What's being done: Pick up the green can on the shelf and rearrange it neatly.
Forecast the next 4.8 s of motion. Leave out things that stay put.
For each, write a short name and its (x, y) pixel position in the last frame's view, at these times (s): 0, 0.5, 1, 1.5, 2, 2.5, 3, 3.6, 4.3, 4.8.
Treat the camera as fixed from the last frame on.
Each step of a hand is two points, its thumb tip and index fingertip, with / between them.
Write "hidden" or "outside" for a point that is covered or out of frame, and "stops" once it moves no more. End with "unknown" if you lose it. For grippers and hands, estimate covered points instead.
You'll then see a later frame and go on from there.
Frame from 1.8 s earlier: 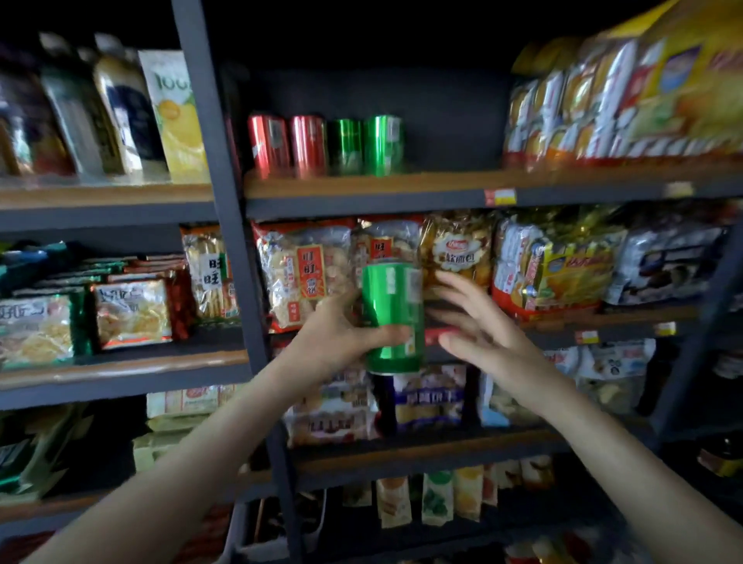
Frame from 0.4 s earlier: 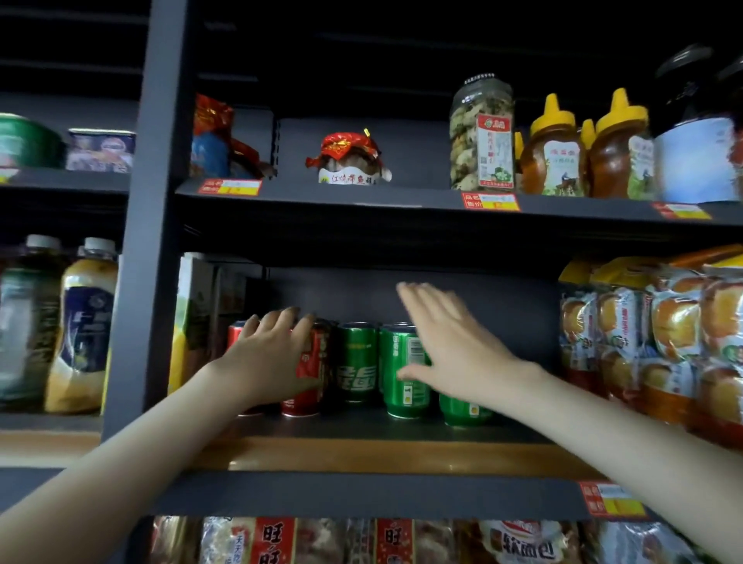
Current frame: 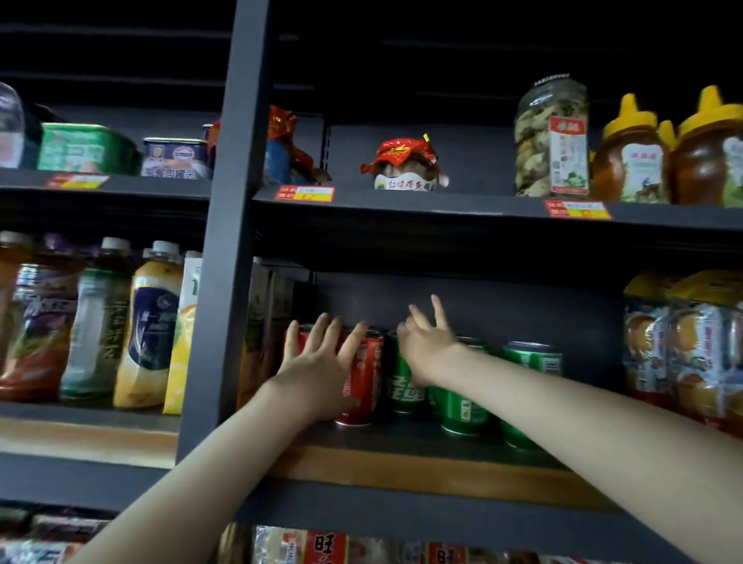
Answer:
green soda can: (405, 374) (402, 379) (431, 364) outside hidden hidden hidden hidden outside (712, 408)
left hand: (359, 391)/(363, 313) (359, 390)/(363, 311) (409, 369)/(386, 312) outside unknown
right hand: (419, 363)/(397, 322) (415, 392)/(383, 337) (443, 394)/(431, 312) unknown

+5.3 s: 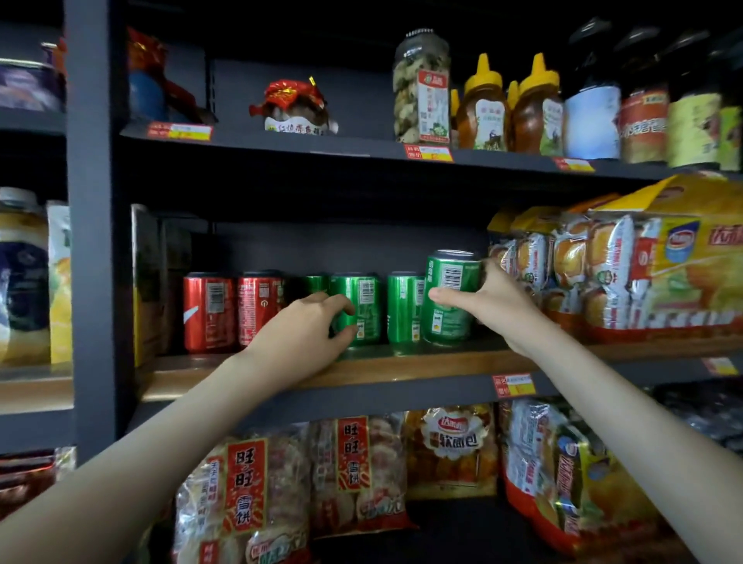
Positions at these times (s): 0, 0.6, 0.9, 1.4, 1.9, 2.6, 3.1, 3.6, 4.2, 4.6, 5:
green soda can: (311, 287) (311, 287) hidden hidden hidden (308, 297) (343, 298) outside hidden hidden hidden
left hand: (357, 324)/(356, 304) (267, 299)/(253, 233) (255, 319)/(253, 254) (262, 325)/(258, 251) (267, 319)/(261, 252) (268, 301)/(261, 243) (317, 342)/(268, 282) outside unknown
right hand: (421, 291)/(458, 267) (320, 308)/(323, 217) (309, 307)/(292, 243) (310, 292)/(306, 258) (301, 274)/(297, 258) (299, 310)/(303, 270) (326, 318)/(372, 247) outside outside outside unknown

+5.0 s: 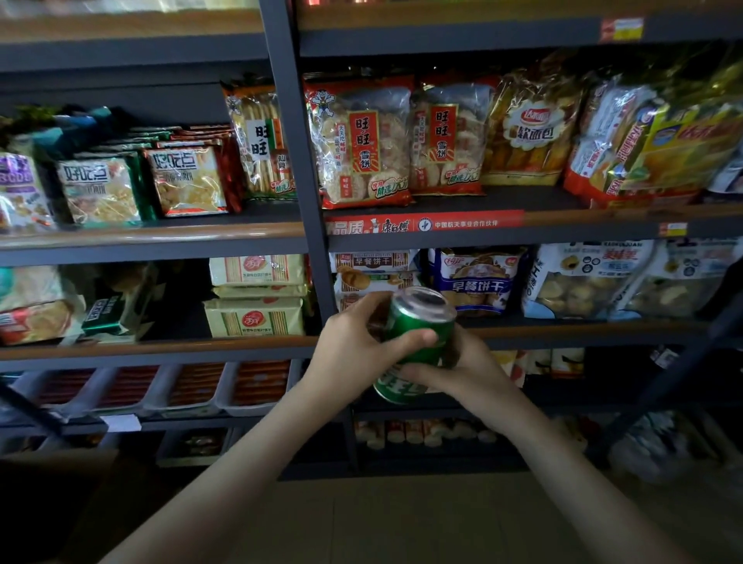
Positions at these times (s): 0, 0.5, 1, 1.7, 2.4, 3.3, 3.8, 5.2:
green soda can: (412, 345) (414, 310) (464, 197) outside outside outside outside hidden
left hand: (437, 338)/(406, 293) (436, 341)/(411, 268) (443, 241)/(422, 191) outside (380, 4)/outside outside outside outside
right hand: (393, 365)/(400, 315) (437, 282)/(395, 298) (481, 185)/(481, 163) outside outside outside (425, 8)/outside outside

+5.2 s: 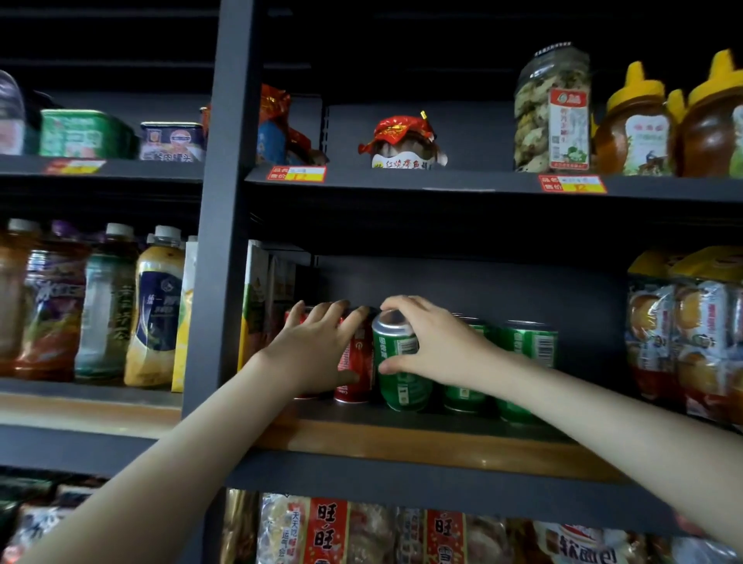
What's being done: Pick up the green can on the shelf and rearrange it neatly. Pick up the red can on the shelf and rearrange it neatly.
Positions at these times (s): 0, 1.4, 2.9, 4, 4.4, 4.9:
green soda can: (527, 370) (527, 370) (406, 359) stops
red cola can: (354, 361) (354, 361) (354, 361) (351, 345) (406, 386) outside
left hand: (362, 369)/(366, 295) (360, 375)/(367, 295) (356, 374)/(362, 302) (358, 373)/(335, 328) (387, 457)/(357, 359) unknown
right hand: (371, 366)/(372, 300) (409, 385)/(383, 345) (407, 381)/(394, 294) (343, 367)/(346, 303) (391, 425)/(430, 308) unknown

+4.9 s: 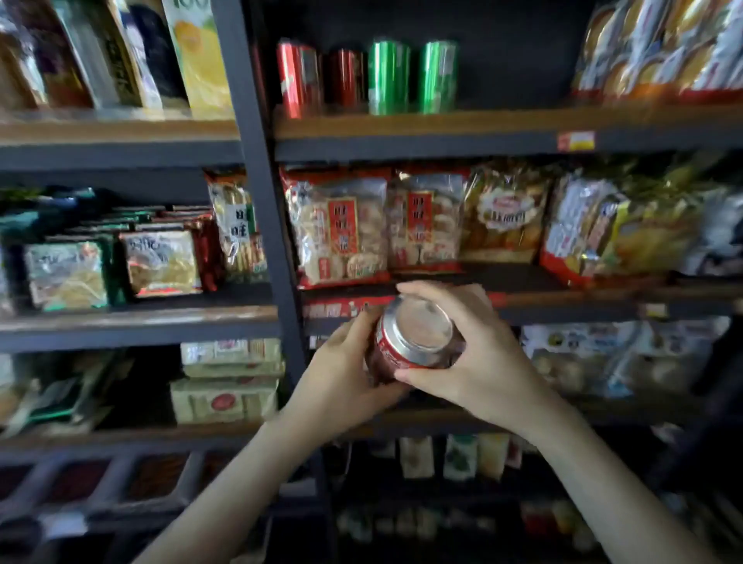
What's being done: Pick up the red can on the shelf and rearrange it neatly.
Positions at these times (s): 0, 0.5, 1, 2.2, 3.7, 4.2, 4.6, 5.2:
red cola can: (410, 340) (372, 454) (349, 482) (372, 492) (567, 27) (488, 61) (481, 72) (481, 72)
left hand: (416, 384)/(393, 303) (376, 506)/(362, 416) (351, 546)/(346, 417) outside/(357, 447) (428, 108)/(418, 64) (418, 77)/(399, 81) (313, 67)/(300, 48) (267, 72)/(264, 35)
right hand: (390, 375)/(394, 289) (340, 510)/(356, 405) (363, 434)/(338, 453) (363, 505)/(381, 430) (530, 50)/outside (463, 70)/(491, 33) (451, 45)/outside (304, 84)/(295, 13)

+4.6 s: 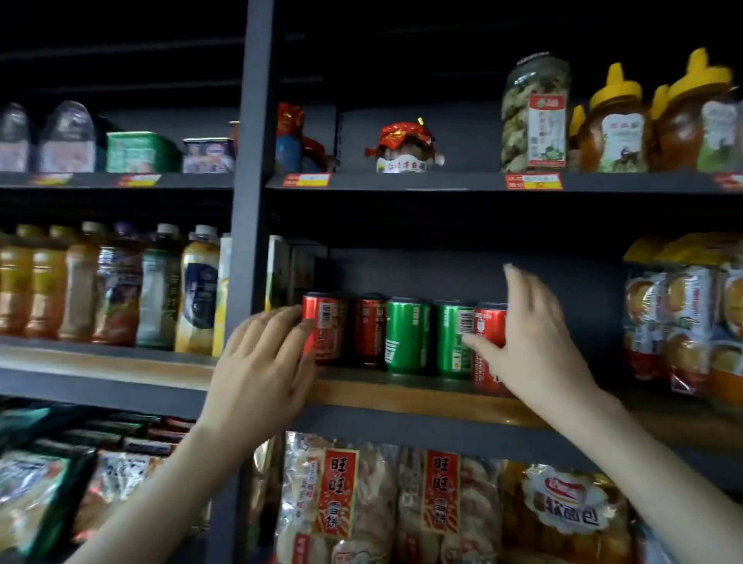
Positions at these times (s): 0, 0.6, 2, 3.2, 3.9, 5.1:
red cola can: (323, 327) (327, 331) outside outside outside (556, 471)
left hand: (307, 346)/(303, 324) (261, 345)/(272, 312) outside outside outside (451, 562)/(466, 450)
right hand: (460, 332)/(505, 258) (320, 336)/(326, 280) outside outside outside (558, 493)/(539, 443)

